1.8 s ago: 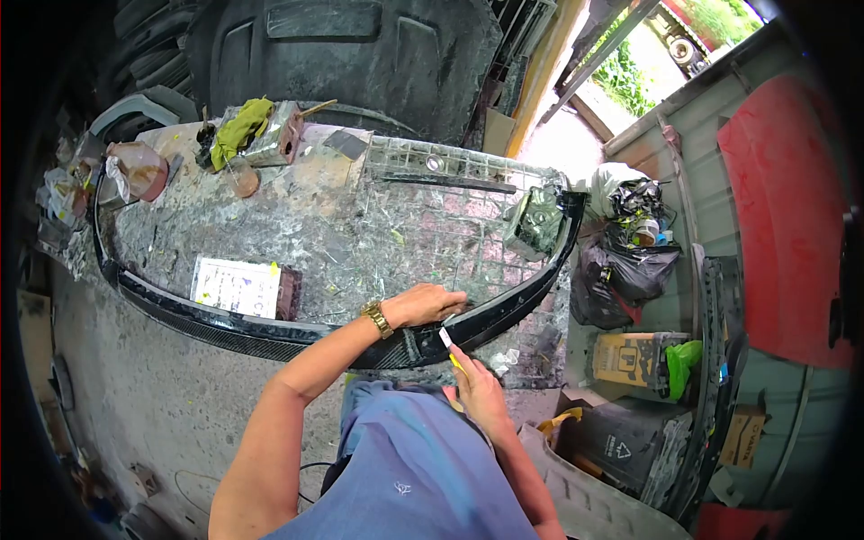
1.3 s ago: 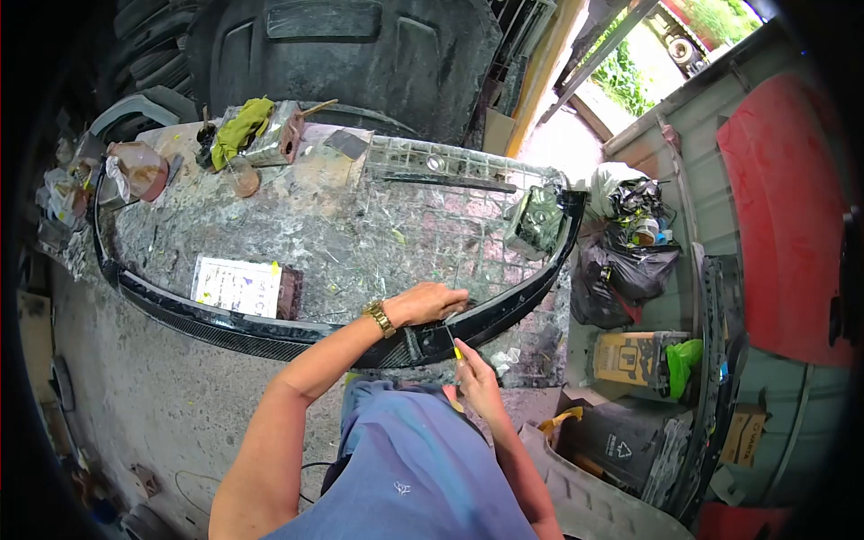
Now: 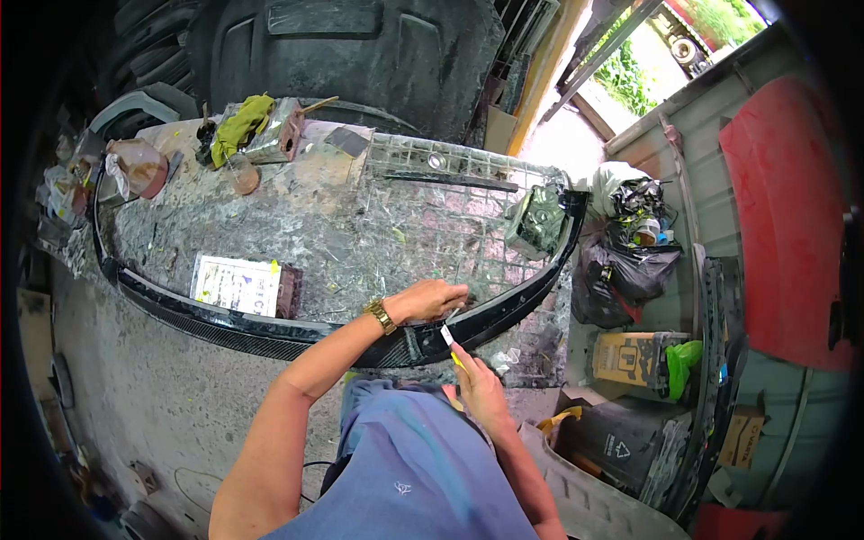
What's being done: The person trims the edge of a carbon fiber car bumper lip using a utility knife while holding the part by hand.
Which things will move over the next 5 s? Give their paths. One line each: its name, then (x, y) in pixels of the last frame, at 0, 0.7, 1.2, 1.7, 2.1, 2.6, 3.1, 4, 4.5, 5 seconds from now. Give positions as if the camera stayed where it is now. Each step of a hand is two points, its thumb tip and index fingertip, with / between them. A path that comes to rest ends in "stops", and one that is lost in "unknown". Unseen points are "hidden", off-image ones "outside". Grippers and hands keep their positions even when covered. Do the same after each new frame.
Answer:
yellow utility knife: (454, 354) (458, 355) (455, 350) (460, 354) (455, 351) (469, 348) (455, 354) (476, 347) (460, 352) (462, 354)
right hand: (456, 373)/(458, 341) (462, 368)/(461, 340) (459, 364)/(459, 337) (462, 368)/(463, 340) (457, 364)/(458, 338) (465, 360)/(467, 336) (457, 368)/(458, 340) (476, 356)/(475, 334) (462, 366)/(461, 338) (463, 359)/(459, 342)

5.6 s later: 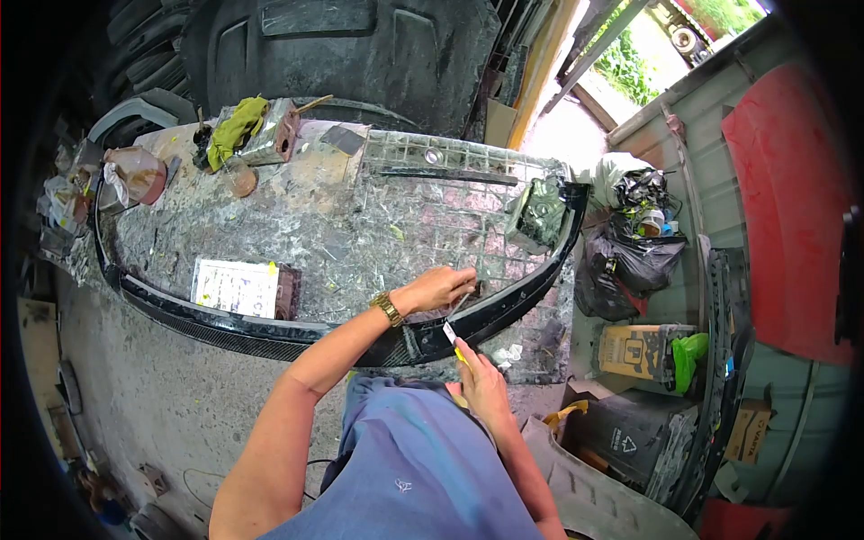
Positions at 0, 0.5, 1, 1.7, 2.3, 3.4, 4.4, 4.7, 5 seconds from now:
yellow utility knife: (458, 351) (477, 369) hidden hidden (678, 393) (548, 377) (530, 374) (521, 368) (499, 362)
left hand: (475, 286)/(467, 284) (471, 287)/(468, 282) (460, 303)/(454, 300) (459, 309)/(451, 307) (450, 306)/(444, 298) (448, 316)/(442, 311) stops
right hand: (460, 366)/(461, 336) (472, 353)/(466, 334) (608, 507)/(579, 506) (746, 461)/(728, 462) (691, 385)/(674, 383) (533, 382)/(529, 379) (520, 378)/(519, 371) (519, 379)/(520, 350) (504, 374)/(498, 346)

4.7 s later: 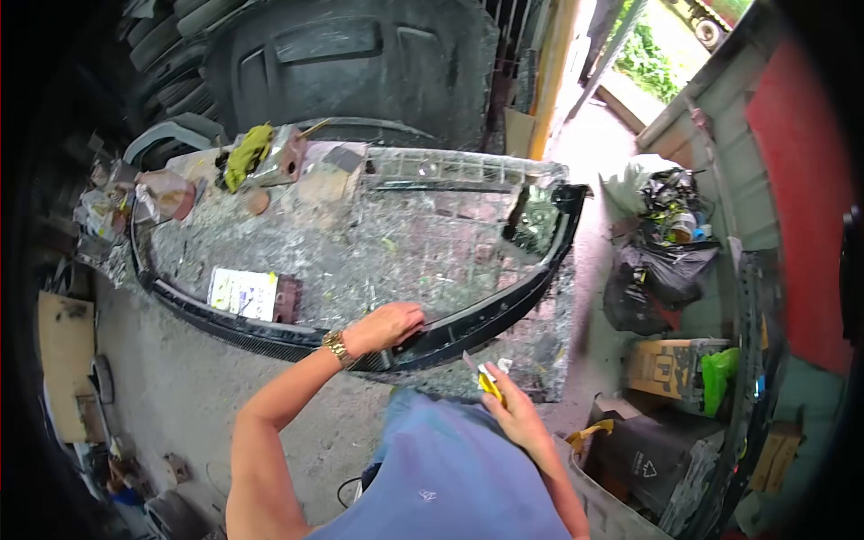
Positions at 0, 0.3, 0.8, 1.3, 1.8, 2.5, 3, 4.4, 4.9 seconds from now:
yellow utility knife: (487, 383) (464, 375) (442, 361) (439, 358) (439, 351) (440, 362) (438, 358) (437, 360) (434, 351)
right hand: (483, 394)/(489, 364) (469, 387)/(462, 358) (448, 375)/(440, 349) (446, 372)/(440, 345) (440, 359)/(438, 334) (443, 373)/(438, 348) (445, 370)/(439, 345) (442, 375)/(438, 348) (440, 367)/(436, 340)

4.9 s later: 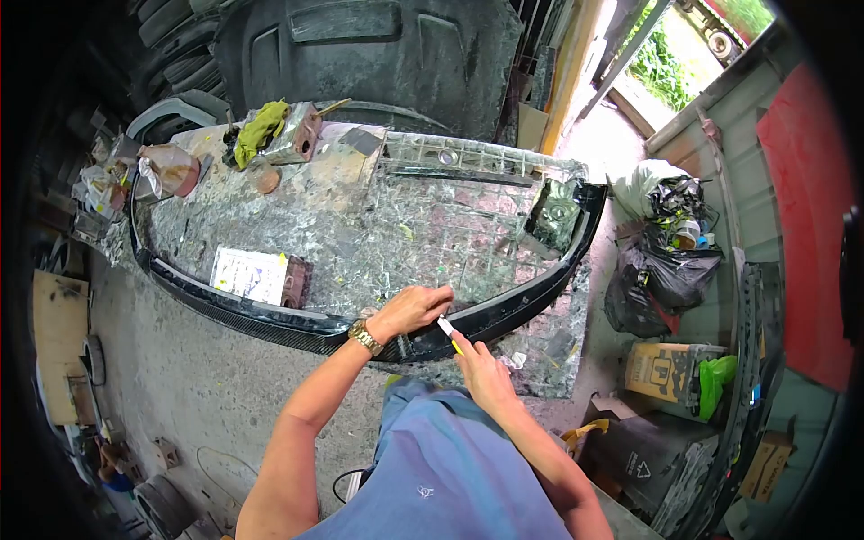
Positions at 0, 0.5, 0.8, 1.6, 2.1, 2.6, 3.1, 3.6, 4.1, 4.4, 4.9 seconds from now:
left hand: (448, 304)/(447, 297) (450, 301)/(447, 296) (449, 301)/(448, 294) (450, 298)/(448, 292) (451, 297)/(450, 288) (452, 295)/(450, 288) (452, 292)/(450, 287) stops

